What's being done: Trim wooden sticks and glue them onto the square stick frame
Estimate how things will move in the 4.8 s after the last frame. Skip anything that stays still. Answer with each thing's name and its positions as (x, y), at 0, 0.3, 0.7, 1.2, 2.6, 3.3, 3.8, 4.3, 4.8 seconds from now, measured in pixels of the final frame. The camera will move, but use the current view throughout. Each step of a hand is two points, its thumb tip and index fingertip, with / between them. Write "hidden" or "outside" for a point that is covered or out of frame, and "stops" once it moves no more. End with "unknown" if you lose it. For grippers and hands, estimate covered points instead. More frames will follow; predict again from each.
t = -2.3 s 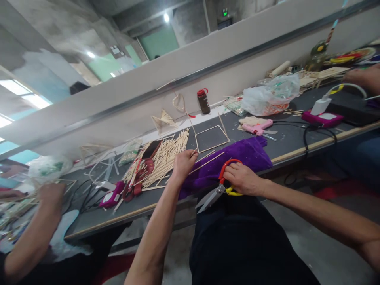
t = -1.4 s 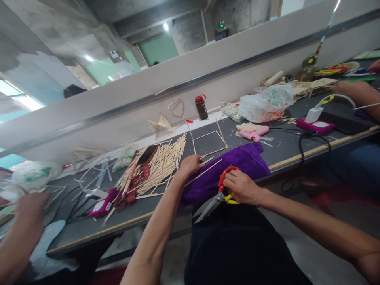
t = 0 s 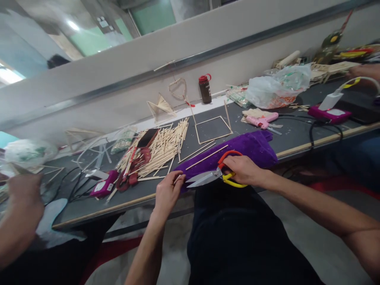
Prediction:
red and yellow handled scissors: (218, 173) (222, 170) (222, 162) (242, 143) (237, 147) stops
long wooden stick: (207, 157) (207, 157) (207, 157) (207, 157) hidden (185, 136) (194, 140) (216, 143) (220, 154)
wooden stick: (169, 191) (165, 191) (166, 188) (185, 161) hidden (183, 136) (194, 140) (215, 144) hidden
left hand: (183, 176)/(183, 173) (184, 175)/(182, 171) (183, 172)/(184, 167) (199, 150)/(197, 152) unknown
right hand: (229, 170)/(225, 168) (228, 174)/(228, 167) (229, 166)/(230, 159) (235, 152)/(241, 149) (234, 155)/(240, 150) (234, 157)/(242, 152) (234, 156)/(241, 152) stops

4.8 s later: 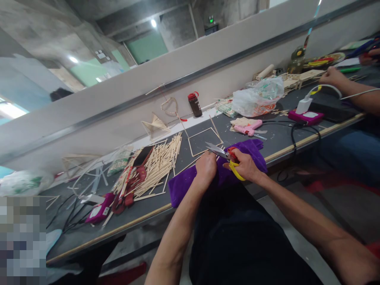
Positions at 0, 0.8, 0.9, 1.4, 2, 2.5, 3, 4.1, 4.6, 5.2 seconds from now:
red and yellow handled scissors: (227, 155) (227, 156) (227, 156) (218, 172) (216, 147) (213, 146) (202, 175) stops
long wooden stick: (213, 165) (217, 175) (218, 175) (217, 180) (221, 151) (221, 154) (226, 154) stops
wooden stick: hidden hidden hidden hidden (166, 159) (172, 163) (163, 156) (188, 179) (194, 203) (191, 207)
wooden stick: hidden (195, 158) (195, 158) (191, 160) (170, 159) (173, 158) (164, 156) (189, 178) (194, 201) (190, 208)
left hand: (215, 156)/(217, 156) (191, 158)/(191, 160) (190, 161)/(190, 163) (189, 162)/(190, 166) (168, 153)/(170, 154) (173, 154)/(173, 156) (166, 150)/(165, 150) (192, 182)/(193, 176) (192, 202)/(195, 193) (179, 198)/(185, 187)
right hand: (225, 165)/(229, 159) (225, 165)/(230, 159) (225, 165)/(229, 159) (227, 171)/(221, 167) (223, 152)/(227, 147) (222, 152)/(222, 146) (210, 175)/(210, 169) (202, 204)/(202, 210) (204, 224)/(203, 231) (204, 224)/(204, 231)

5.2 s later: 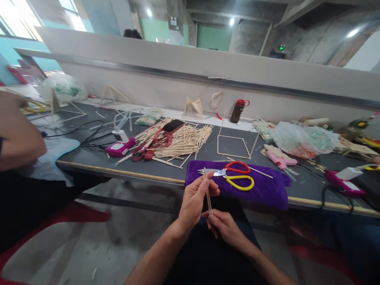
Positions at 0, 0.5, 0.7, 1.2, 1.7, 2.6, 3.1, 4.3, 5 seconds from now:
wooden stick: (208, 193) (208, 147) (213, 130) (213, 133) (214, 134) (208, 205) (223, 192) (236, 196) (210, 206)
wooden stick: (210, 193) (209, 147) (214, 131) (214, 133) (215, 135) (209, 206) (224, 193) (238, 197) (211, 207)
left hand: (209, 179)/(215, 173) (210, 131)/(214, 133) (217, 120)/(220, 123) (220, 124)/(220, 128) (221, 124)/(221, 128) (223, 194)/(221, 202) (227, 196)/(229, 203) (224, 228)/(224, 227) (218, 204)/(214, 219)
right hand: (210, 215)/(203, 221) (210, 211)/(204, 209) (208, 222)/(203, 224) (208, 224)/(204, 227) (209, 223)/(205, 228) (223, 188)/(220, 186) (237, 170)/(235, 173) (251, 163)/(249, 166) (219, 198)/(216, 201)

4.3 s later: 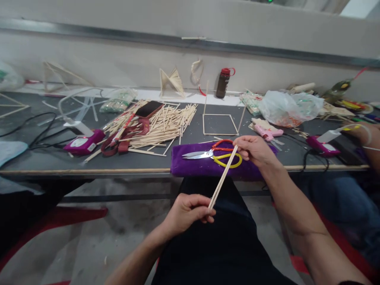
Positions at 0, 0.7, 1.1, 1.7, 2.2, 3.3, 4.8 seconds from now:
red and yellow handled scissors: (211, 154) (211, 154) (211, 154) (230, 154) (224, 189) (212, 191) (228, 196)
wooden stick: (223, 177) (196, 193) (190, 204) (183, 194) (184, 198) (184, 201) (196, 220)
wooden stick: (224, 178) (197, 194) (191, 205) (185, 194) (185, 199) (183, 202) (219, 136)
left hand: (212, 210)/(213, 208) (205, 188)/(202, 203) (202, 182)/(205, 192) (191, 182)/(197, 187) (193, 189)/(199, 192) (196, 192)/(201, 188) (224, 134)/(229, 132)
right hand: (237, 142)/(235, 144) (204, 184)/(202, 187) (229, 155)/(219, 148) (230, 174)/(228, 147) (230, 216)/(220, 185) (214, 222)/(211, 187) (237, 211)/(224, 191)

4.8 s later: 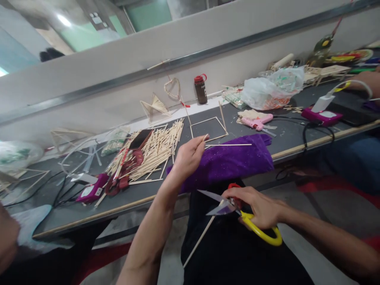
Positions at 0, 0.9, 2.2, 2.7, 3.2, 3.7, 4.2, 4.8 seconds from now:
red and yellow handled scissors: (230, 204) (227, 193) (213, 220) (215, 221) (216, 219) (214, 219) (215, 221) (217, 224)
wooden stick: (200, 240) (197, 211) (198, 232) (199, 233) (199, 231) (199, 230) (200, 231) (202, 234)
wooden stick: (202, 146) (219, 148) stops
left hand: (204, 144)/(210, 140) (201, 193)/(203, 190) (203, 226)/(207, 226) (203, 226)/(207, 228) (203, 225)/(207, 225) (203, 225)/(207, 223) (204, 228)/(208, 232) (204, 230)/(210, 234)
right hand: (243, 218)/(223, 201) (235, 211)/(219, 190) (220, 245)/(206, 212) (226, 231)/(206, 214) (223, 238)/(219, 214) (220, 246)/(216, 213) (223, 253)/(216, 215) (228, 236)/(221, 224)

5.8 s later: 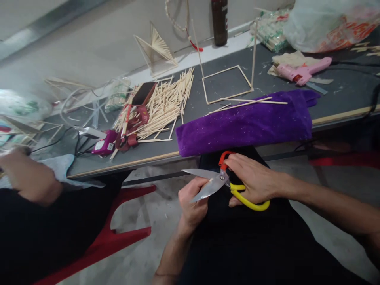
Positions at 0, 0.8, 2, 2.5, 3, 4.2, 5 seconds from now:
red and yellow handled scissors: (223, 177) (226, 142) (227, 141) (221, 140) (218, 130) (221, 135) (223, 139)
wooden stick: (205, 186) (203, 152) (203, 148) (199, 150) (194, 140) (196, 148) (196, 151)
left hand: (210, 185)/(212, 186) (210, 148)/(214, 155) (213, 147)/(209, 149) (205, 146)/(208, 152) (202, 133)/(205, 149) (204, 144)/(205, 146) (205, 146)/(204, 147)
right hand: (230, 208)/(225, 174) (234, 181)/(223, 136) (234, 156)/(236, 138) (228, 171)/(226, 133) (225, 148)/(226, 128) (227, 164)/(228, 133) (232, 151)/(231, 137)

